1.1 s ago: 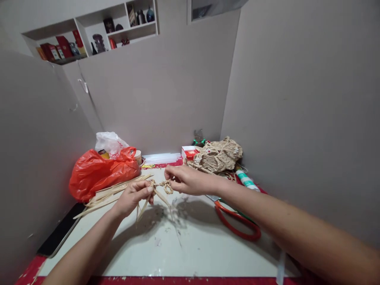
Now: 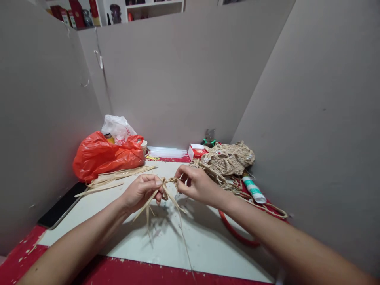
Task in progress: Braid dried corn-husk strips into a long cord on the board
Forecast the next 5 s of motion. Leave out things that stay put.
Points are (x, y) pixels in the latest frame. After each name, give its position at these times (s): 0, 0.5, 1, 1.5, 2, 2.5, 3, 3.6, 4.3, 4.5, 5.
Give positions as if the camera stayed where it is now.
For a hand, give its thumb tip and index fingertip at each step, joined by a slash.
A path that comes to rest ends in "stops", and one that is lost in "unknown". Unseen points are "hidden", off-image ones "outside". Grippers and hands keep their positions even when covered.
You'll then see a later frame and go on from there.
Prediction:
braided corn-husk cord: (168, 181) (167, 183) (166, 183) (169, 183) (170, 187) (173, 185) (174, 186) (172, 182) (178, 186) (175, 187) (175, 181)
left hand: (163, 184)/(161, 191) (156, 180)/(154, 184) (156, 181)/(154, 185) (161, 188)/(160, 192) (162, 189)/(162, 195) (164, 191)/(163, 197) (168, 194)/(167, 202) (168, 192)/(167, 200) (170, 199)/(170, 207) (173, 201)/(172, 209) (165, 189)/(163, 196)
right hand: (179, 184)/(178, 184) (187, 193)/(188, 193) (177, 192)/(177, 189) (179, 193)/(180, 187) (179, 198)/(182, 195) (182, 192)/(182, 186) (183, 186)/(187, 185) (178, 178)/(184, 181) (186, 189)/(183, 181) (181, 188)/(178, 182) (184, 182)/(189, 180)

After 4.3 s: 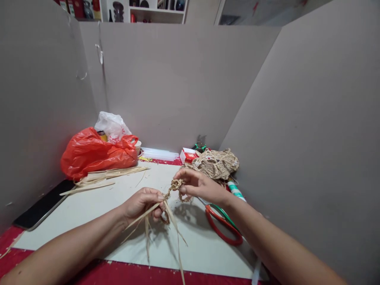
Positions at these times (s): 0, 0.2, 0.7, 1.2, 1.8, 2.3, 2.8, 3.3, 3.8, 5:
braided corn-husk cord: (172, 188) (169, 188) (169, 183) (169, 164) (180, 124) (221, 117) (165, 184) (153, 183) (156, 176) (157, 180)
left hand: (164, 200)/(163, 208) (166, 201)/(165, 209) (159, 190)/(157, 197) (140, 173)/(137, 177) (103, 141)/(98, 144) (143, 169)/(143, 172) (149, 189)/(148, 193) (150, 190)/(148, 194) (153, 190)/(152, 194) (154, 196)/(159, 196)
right hand: (180, 191)/(176, 182) (174, 190)/(172, 183) (178, 183)/(182, 182) (200, 161)/(201, 165) (253, 100)/(250, 117) outside unknown

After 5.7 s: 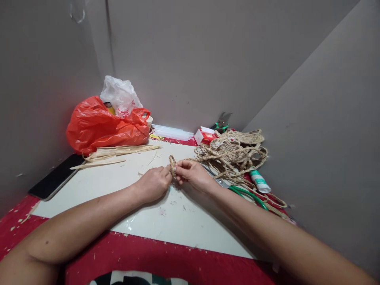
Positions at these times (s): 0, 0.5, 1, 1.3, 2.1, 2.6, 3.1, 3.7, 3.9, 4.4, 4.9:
braided corn-husk cord: (173, 166) (176, 168) (179, 161) (182, 151) (174, 147) (173, 149) (174, 149) (171, 148) stops
left hand: (169, 180)/(174, 180) (170, 182)/(168, 186) (169, 177)/(168, 183) (181, 161)/(182, 163) (174, 148)/(175, 146) (172, 151)/(174, 149) (168, 149)/(170, 147) (169, 151)/(172, 151) (170, 152)/(171, 152) (171, 152)/(173, 153) (172, 154)/(173, 156)
right hand: (172, 169)/(177, 172) (183, 172)/(184, 173) (188, 153)/(192, 155) (183, 139)/(185, 139) (171, 142)/(173, 142) (182, 150)/(184, 150) (230, 166)/(228, 168) (176, 150)/(176, 156) (178, 148)/(178, 153) (170, 150)/(172, 156) (173, 153)/(174, 155)

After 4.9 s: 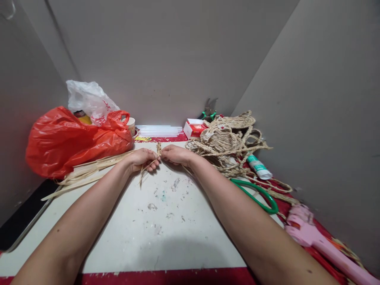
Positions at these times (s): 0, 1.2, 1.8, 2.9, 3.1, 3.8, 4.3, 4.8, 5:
dried corn-husk strip: (71, 187) (71, 187) (71, 187) (95, 170) (109, 178) (153, 182) (145, 179) (149, 177) (148, 166)
left hand: (159, 158)/(160, 160) (162, 168)/(163, 166) (158, 157)/(155, 162) (92, 180)/(90, 184) (106, 177)/(106, 173) (152, 166)/(148, 169) (151, 169)/(142, 170) (154, 161)/(147, 160) (154, 159)/(149, 158)
right hand: (161, 156)/(161, 160) (158, 157)/(163, 158) (155, 158)/(162, 159) (152, 161)/(160, 162) (152, 160)/(159, 162) (152, 158)/(159, 160) stops

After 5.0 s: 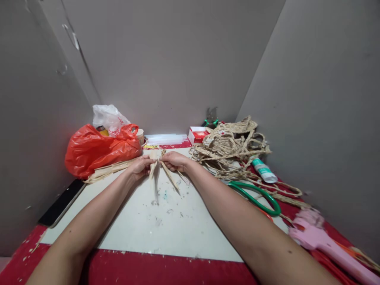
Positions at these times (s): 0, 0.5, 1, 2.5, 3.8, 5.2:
dried corn-husk strip: (154, 169) (159, 175) (164, 179) (163, 176) (151, 178) (176, 172)
right hand: (158, 162)/(164, 163) (159, 161)/(168, 161) (161, 163)/(167, 162) (159, 162)/(167, 162) (161, 163)/(168, 162) (164, 162)/(172, 160)

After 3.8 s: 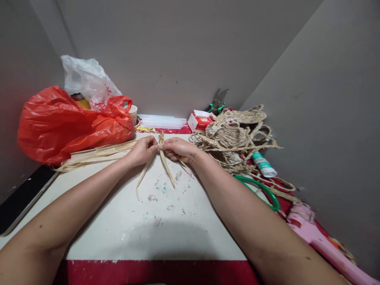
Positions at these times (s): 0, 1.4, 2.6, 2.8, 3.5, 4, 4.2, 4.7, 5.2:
dried corn-husk strip: (146, 168) (176, 160) (169, 166) (169, 166) (174, 164) (178, 162) (180, 164) (175, 165) (175, 166)
right hand: (158, 149)/(166, 148) (161, 147)/(171, 146) (163, 151)/(162, 154) (165, 151)/(165, 156) (161, 157)/(162, 164) (162, 139)/(164, 149) (158, 144)/(163, 152) (160, 148)/(161, 150) (160, 147)/(162, 150)

